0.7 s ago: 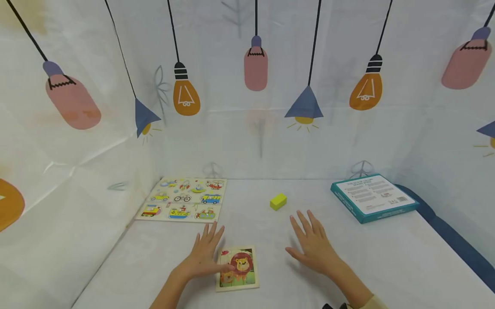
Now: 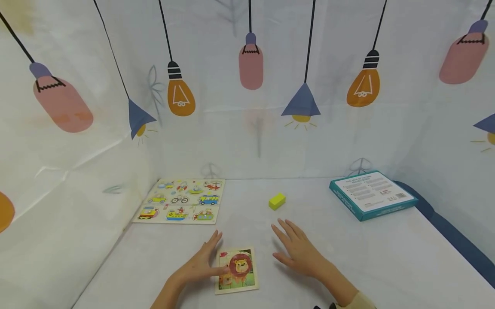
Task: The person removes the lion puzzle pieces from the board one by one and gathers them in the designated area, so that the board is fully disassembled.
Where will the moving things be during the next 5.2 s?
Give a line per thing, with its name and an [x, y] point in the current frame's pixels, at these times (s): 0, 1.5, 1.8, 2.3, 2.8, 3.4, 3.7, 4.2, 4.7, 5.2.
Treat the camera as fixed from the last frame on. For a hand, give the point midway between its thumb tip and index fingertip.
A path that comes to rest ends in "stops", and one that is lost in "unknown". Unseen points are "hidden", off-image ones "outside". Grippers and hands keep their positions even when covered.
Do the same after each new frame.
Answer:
puzzle corner piece with dark branch: [246, 254] [246, 254] [246, 254] [249, 257] [249, 255] [250, 255] [251, 253] [254, 252] [260, 249] [273, 239]
left hand: [225, 253] [235, 271] [238, 275] stops
right hand: [274, 243] [248, 262] [250, 264] [251, 264] [252, 262] [252, 263] [253, 261] [255, 257] [263, 252] [277, 240]

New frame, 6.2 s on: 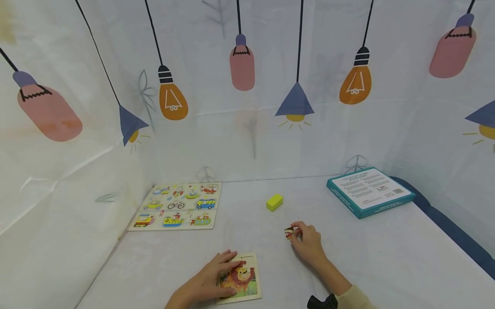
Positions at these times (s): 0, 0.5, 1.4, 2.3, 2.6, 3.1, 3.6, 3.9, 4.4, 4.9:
right hand: [295, 235] [295, 236] [293, 237] [262, 255] [251, 267] [244, 274] stops

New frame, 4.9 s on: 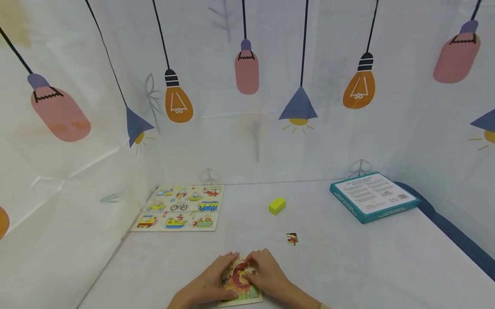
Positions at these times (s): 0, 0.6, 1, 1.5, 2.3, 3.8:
puzzle piece with red mane top: [242, 265] [243, 265] [247, 258] [254, 251] [268, 241] [277, 237]
right hand: [244, 275] [248, 271] [255, 263] [261, 256] [275, 245] [284, 242]

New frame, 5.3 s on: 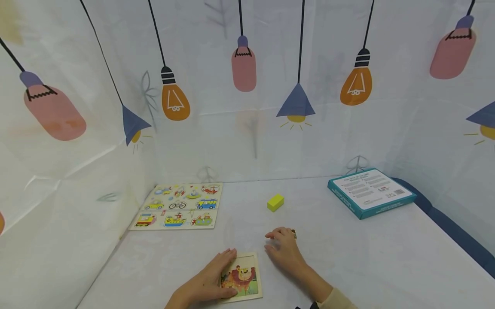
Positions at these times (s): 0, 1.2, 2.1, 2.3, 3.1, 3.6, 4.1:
pale puzzle corner piece with pink spot: hidden hidden hidden hidden [229, 259] [237, 249] [243, 245]
right hand: [267, 246] [233, 275] [229, 274] [229, 274] [234, 268] [241, 257] [247, 251]

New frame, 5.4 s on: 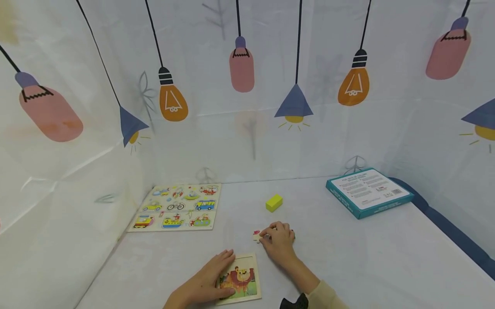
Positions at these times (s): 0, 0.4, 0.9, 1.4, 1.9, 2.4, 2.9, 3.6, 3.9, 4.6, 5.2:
right hand: [261, 241] [262, 240] [263, 240] [254, 251] [245, 268] [247, 275] [251, 279] [251, 281] [250, 281] [251, 278] [255, 269]

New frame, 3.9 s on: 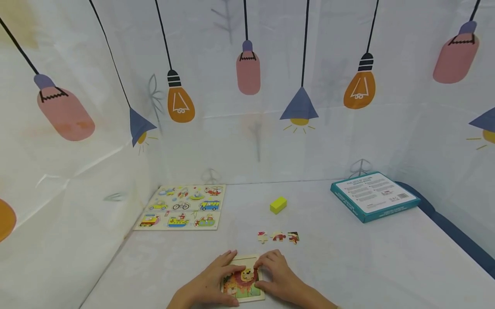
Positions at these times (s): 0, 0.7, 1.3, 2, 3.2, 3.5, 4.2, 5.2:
puzzle piece with lion cheek and mane: [252, 275] [252, 274] [255, 270] [274, 253] [294, 251] [295, 251] stops
right hand: [254, 282] [255, 278] [258, 270] [280, 254] [301, 250] [302, 250] [304, 249] [287, 255]

